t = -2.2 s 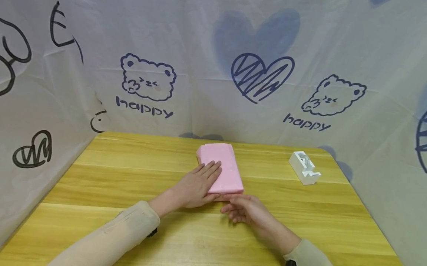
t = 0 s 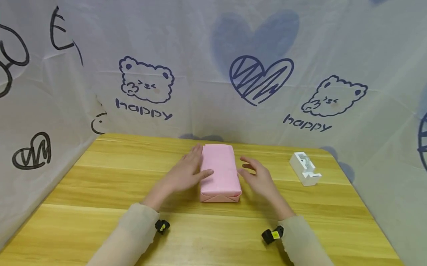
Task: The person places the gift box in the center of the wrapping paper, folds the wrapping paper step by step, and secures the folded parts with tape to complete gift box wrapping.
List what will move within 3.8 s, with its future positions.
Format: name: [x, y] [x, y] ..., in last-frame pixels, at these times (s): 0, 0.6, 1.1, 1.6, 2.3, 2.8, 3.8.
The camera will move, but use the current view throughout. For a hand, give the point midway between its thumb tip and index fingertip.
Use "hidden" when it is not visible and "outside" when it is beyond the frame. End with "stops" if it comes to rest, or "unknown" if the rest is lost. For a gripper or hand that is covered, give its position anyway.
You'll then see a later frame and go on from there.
gift box wrapped in pink paper: [220, 173] [219, 174] [223, 156] [225, 162] [223, 169] stops
left hand: [207, 158] [206, 162] [208, 148] [210, 151] [208, 150] [205, 143] [221, 175]
right hand: [236, 162] [232, 166] [238, 152] stops

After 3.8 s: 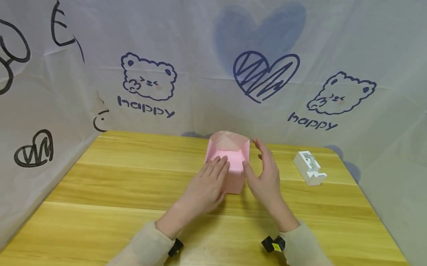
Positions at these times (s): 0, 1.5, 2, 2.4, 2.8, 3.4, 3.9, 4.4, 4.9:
right hand: [244, 149] [225, 165] [225, 167] [227, 168] [245, 157] [243, 165] [243, 161] [244, 155] [243, 148]

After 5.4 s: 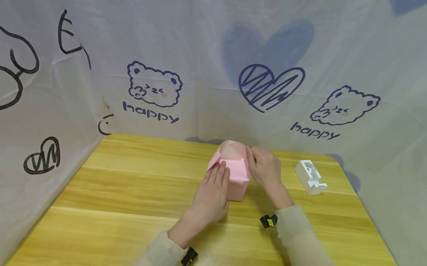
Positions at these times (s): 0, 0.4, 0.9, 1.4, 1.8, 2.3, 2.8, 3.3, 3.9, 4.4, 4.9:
left hand: [225, 179] [225, 179] [225, 180] [229, 172] [211, 164] [210, 164] [209, 163] [211, 157] [208, 154] [210, 148] [210, 157]
right hand: [247, 155] [246, 165] [236, 176] [236, 177] [235, 178] [236, 178] [223, 177] [222, 178] [219, 177] stops

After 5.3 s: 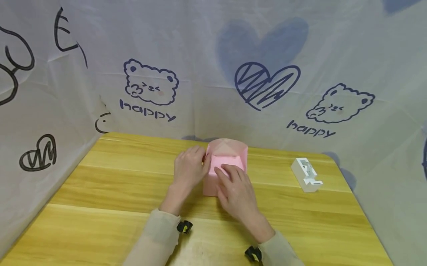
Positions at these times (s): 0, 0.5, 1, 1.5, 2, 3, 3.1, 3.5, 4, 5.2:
left hand: [206, 156] [206, 159] [216, 176] [220, 178] [219, 178] [220, 177] [221, 176] [231, 169] [230, 172] [230, 174]
right hand: [215, 174] [216, 174] [222, 170] [228, 167] [251, 158] [238, 168] [239, 168] stops

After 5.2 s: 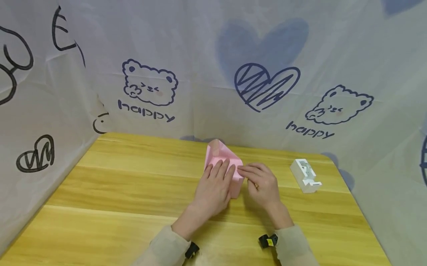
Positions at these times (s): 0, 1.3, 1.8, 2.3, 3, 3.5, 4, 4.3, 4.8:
right hand: [241, 169] [246, 162] [237, 158] [233, 155] [229, 150] [225, 146] [219, 141] [217, 139] [232, 145]

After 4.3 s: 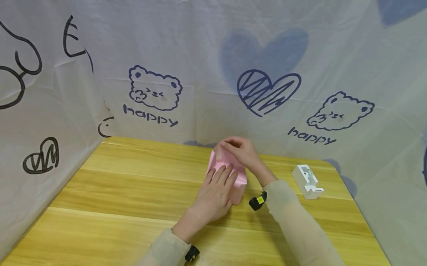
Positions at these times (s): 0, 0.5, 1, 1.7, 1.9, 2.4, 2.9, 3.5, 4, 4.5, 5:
left hand: [231, 182] [232, 182] [231, 182] [233, 175] [221, 162] [209, 165] [217, 168] [223, 173] [223, 173] [211, 175] [212, 177]
right hand: [219, 143] [234, 149] [240, 172] [239, 176] [239, 176] [239, 176] [239, 176] [239, 176] [227, 175] stops

